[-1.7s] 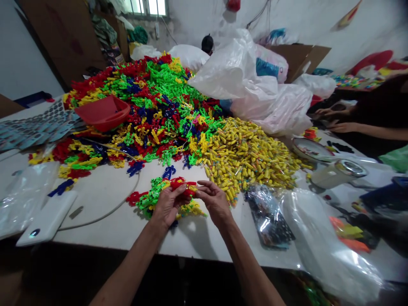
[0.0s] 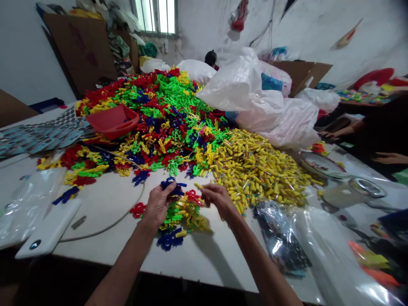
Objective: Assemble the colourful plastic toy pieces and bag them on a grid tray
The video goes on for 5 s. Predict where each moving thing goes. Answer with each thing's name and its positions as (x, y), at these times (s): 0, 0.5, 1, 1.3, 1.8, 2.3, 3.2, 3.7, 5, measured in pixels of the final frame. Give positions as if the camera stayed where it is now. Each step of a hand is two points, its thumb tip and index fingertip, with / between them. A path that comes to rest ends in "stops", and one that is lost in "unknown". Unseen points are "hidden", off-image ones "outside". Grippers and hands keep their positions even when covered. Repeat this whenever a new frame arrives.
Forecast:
blue plastic toy piece: (173, 187) (181, 198) (177, 199) (179, 198) (175, 196) (173, 199) (173, 202) (182, 209) hidden
yellow toy handle: (200, 187) (192, 201) (190, 204) (190, 201) (188, 202) (186, 205) (186, 207) (195, 212) hidden
green plastic toy piece: hidden hidden hidden hidden hidden hidden hidden (160, 169) (176, 203)
left hand: (178, 183)/(175, 184) (184, 192)/(181, 193) (183, 194)/(180, 196) (182, 193)/(180, 196) (183, 192)/(179, 194) (181, 196)/(177, 197) (180, 199)/(177, 197) (167, 172)/(167, 173) (183, 199)/(178, 205)
right hand: (202, 187)/(199, 191) (197, 205)/(192, 206) (192, 209)/(190, 203) (191, 206)/(191, 202) (190, 207)/(191, 205) (186, 210)/(186, 209) (190, 211)/(189, 212) (203, 190)/(204, 195) (193, 211)/(192, 208)

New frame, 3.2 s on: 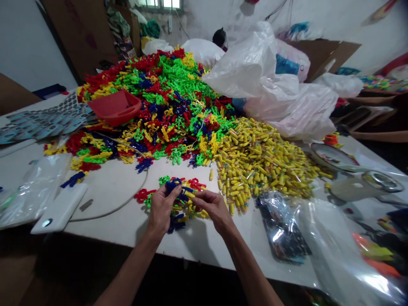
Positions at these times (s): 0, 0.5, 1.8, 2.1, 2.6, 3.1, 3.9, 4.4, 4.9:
blue plastic toy piece: (177, 189) (185, 196) hidden hidden hidden hidden hidden hidden hidden
yellow toy handle: (189, 194) (198, 199) hidden hidden hidden hidden hidden hidden hidden
green plastic toy piece: hidden (163, 157) (179, 190) (184, 194) (184, 188) hidden hidden hidden hidden
green plastic toy piece: hidden hidden hidden hidden hidden (199, 157) (201, 193) (197, 213) (197, 212)
blue plastic toy piece: hidden hidden hidden hidden hidden hidden (209, 183) (203, 204) (207, 204)
yellow toy handle: hidden hidden hidden hidden hidden hidden (219, 182) (223, 195) (210, 212)
left hand: (183, 186)/(181, 184) (170, 160)/(170, 161) (186, 186)/(182, 191) (190, 190)/(183, 194) (190, 187)/(184, 188) (198, 158)/(197, 159) (209, 188)/(207, 181) (205, 207)/(203, 200) (198, 200)/(194, 193)
right hand: (193, 198)/(192, 199) (206, 178)/(207, 183) (196, 198)/(195, 196) (198, 202)/(196, 199) (193, 194)/(195, 192) (220, 181)/(218, 181) (219, 183)/(221, 183) (220, 194)/(220, 192) (214, 214)/(213, 212)

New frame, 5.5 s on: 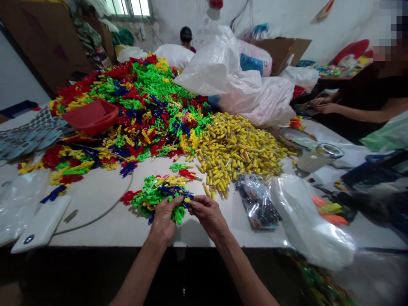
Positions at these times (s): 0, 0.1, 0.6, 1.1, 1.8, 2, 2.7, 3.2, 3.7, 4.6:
green plastic toy piece: (177, 212) (177, 213) (176, 214) (154, 196) (177, 213) (174, 218) (175, 218) (176, 219) (171, 216) hidden
blue plastic toy piece: (182, 196) (182, 197) (181, 198) (169, 175) (166, 192) (166, 192) (166, 192) (166, 192) (166, 192) hidden
yellow toy handle: (189, 201) (187, 201) (190, 205) (179, 181) hidden hidden hidden hidden hidden hidden
yellow toy handle: hidden hidden hidden hidden (187, 197) (185, 205) (185, 215) (185, 217) (180, 216) hidden
left hand: (184, 196)/(179, 194) (183, 196)/(177, 194) (183, 198)/(174, 195) (160, 181)/(157, 179) (186, 213)/(184, 206) (179, 221)/(180, 217) (186, 226)/(182, 225) (183, 228)/(176, 225) (181, 222)/(174, 222) (157, 197)/(145, 183)
right hand: (192, 203)/(193, 199) (191, 203)/(192, 199) (189, 203)/(194, 197) (182, 180)/(185, 173) (196, 193)/(198, 194) (193, 203)/(194, 204) (193, 214)/(188, 210) (193, 218)/(187, 213) (187, 215)/(184, 213) (180, 210)/(176, 208)

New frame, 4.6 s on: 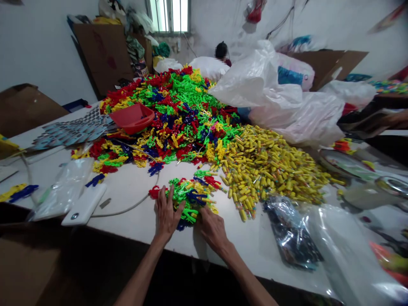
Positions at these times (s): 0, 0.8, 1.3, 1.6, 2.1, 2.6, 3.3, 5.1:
blue plastic toy piece: (156, 168) (154, 172) (153, 174) (188, 206) (188, 209) (193, 211) (194, 212) (188, 206)
yellow toy handle: hidden hidden hidden (228, 184) (228, 203) (211, 216) (206, 218) hidden
red toy with yellow handle: (155, 193) (165, 180) stops
grey-white cable: (136, 205) (136, 205) (136, 205) (136, 205) (136, 205) (136, 205) (136, 205) (127, 211)
small heap of assembled toys: (189, 199) (200, 186) stops
left hand: (182, 201)/(172, 185) (158, 166)/(160, 164) (156, 175)/(151, 172) (189, 204)/(186, 200) (196, 210)/(192, 207) (199, 212)/(197, 211) (201, 211)/(201, 213) (122, 197)/(114, 179)
right hand: (203, 220)/(199, 216) (217, 211)/(214, 201) (235, 192)/(235, 194) (232, 192)/(230, 188) (227, 203)/(229, 202) (217, 216)/(220, 215) (210, 220)/(211, 217) (165, 224)/(164, 222)

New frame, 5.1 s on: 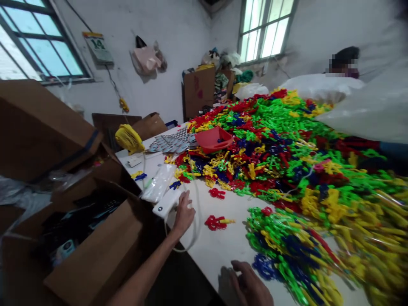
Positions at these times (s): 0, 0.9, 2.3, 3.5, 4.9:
grey-white cable: (196, 228) (191, 227) (172, 217) hidden (198, 171)
left hand: (191, 209)/(190, 190) (158, 200)/(156, 205) (163, 199)/(162, 194) (179, 203)/(173, 196) (204, 169)/(195, 166)
right hand: (232, 270)/(228, 264) (194, 213)/(203, 212) (174, 223)/(175, 225) unknown

